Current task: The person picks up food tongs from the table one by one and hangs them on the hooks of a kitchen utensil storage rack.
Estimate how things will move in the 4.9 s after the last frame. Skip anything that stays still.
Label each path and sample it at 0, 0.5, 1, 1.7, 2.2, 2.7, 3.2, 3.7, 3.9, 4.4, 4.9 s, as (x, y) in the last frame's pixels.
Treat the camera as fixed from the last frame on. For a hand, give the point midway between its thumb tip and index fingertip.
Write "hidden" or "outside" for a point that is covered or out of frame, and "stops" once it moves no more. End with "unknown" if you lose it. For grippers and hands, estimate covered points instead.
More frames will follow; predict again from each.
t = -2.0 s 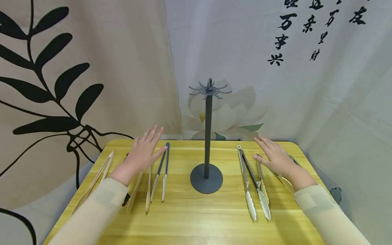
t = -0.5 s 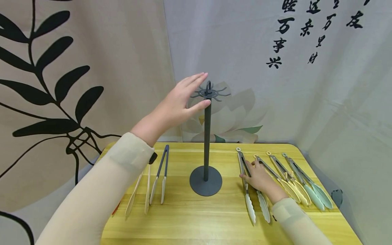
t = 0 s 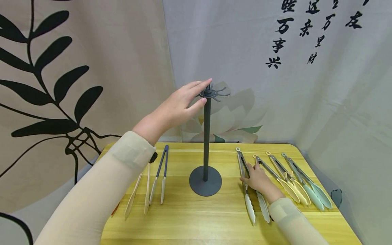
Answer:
steel tongs with white tips: (251, 186) (251, 185) (251, 185) (251, 185) (250, 184) (248, 177) (247, 168) (246, 159) (246, 155) (246, 147) (245, 140)
right hand: (240, 170) (241, 173) (241, 175) (241, 175) (240, 173) (238, 167) (238, 158) (239, 152) (240, 149) (241, 144) (242, 141)

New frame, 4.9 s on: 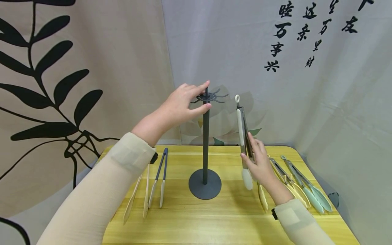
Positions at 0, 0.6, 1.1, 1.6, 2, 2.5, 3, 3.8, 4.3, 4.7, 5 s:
steel tongs with white tips: (244, 143) (242, 138) (238, 137) (237, 137) (234, 138) (232, 138) (230, 139) (226, 140) (223, 140) (221, 139) (220, 138)
right hand: (242, 144) (239, 142) (236, 142) (235, 142) (233, 143) (230, 143) (229, 143) (224, 145) (221, 146) stops

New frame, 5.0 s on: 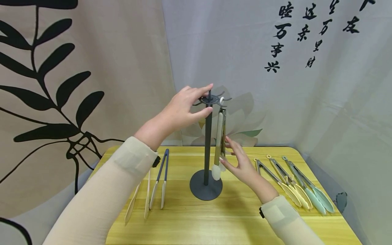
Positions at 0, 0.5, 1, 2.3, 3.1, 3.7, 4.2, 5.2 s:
steel tongs with white tips: (220, 139) (215, 137) (215, 139) (210, 141) (205, 144) (208, 143) stops
left hand: (209, 98) (205, 97) (202, 96) (196, 93) (197, 93) (201, 94) stops
right hand: (220, 149) (225, 152) (233, 153) (256, 162) (257, 166) (256, 171) (257, 175) (258, 176)

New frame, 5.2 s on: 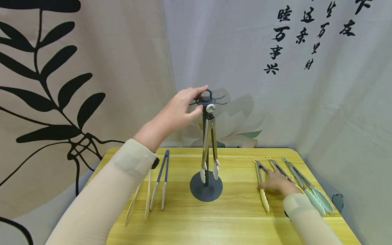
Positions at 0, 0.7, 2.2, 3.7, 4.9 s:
steel tongs with yellow tips and black grips: (266, 182) (265, 181) (260, 170) (247, 159) (243, 151)
right hand: (258, 177) (257, 174) (250, 163) (240, 155) (237, 150)

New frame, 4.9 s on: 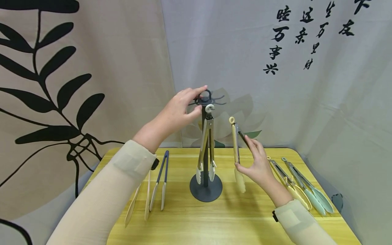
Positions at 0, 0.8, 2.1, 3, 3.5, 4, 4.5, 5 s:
steel tongs with yellow tips and black grips: (243, 152) (240, 146) (239, 138) (236, 136) (234, 136) (232, 136) (230, 135) (227, 135)
right hand: (237, 150) (235, 146) (233, 140) (231, 139) (229, 138) unknown

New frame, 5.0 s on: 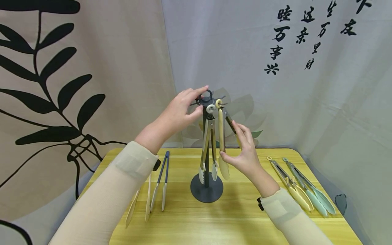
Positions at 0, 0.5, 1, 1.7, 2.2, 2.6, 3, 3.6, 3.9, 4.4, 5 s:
steel tongs with white tips: (209, 144) (209, 144) (209, 144) (209, 144) (209, 144) (209, 144) (209, 144) (205, 144) (203, 143) (201, 143) (200, 143)
steel tongs with yellow tips and black grips: (228, 135) (226, 136) (223, 136) (219, 136) (218, 138) (218, 138) (218, 138) (217, 138) (215, 138) (211, 138) (210, 138)
right hand: (223, 138) (221, 138) (218, 139) (217, 140) (222, 140) (229, 142) (237, 147) (251, 153) (257, 154) (266, 161) (275, 170)

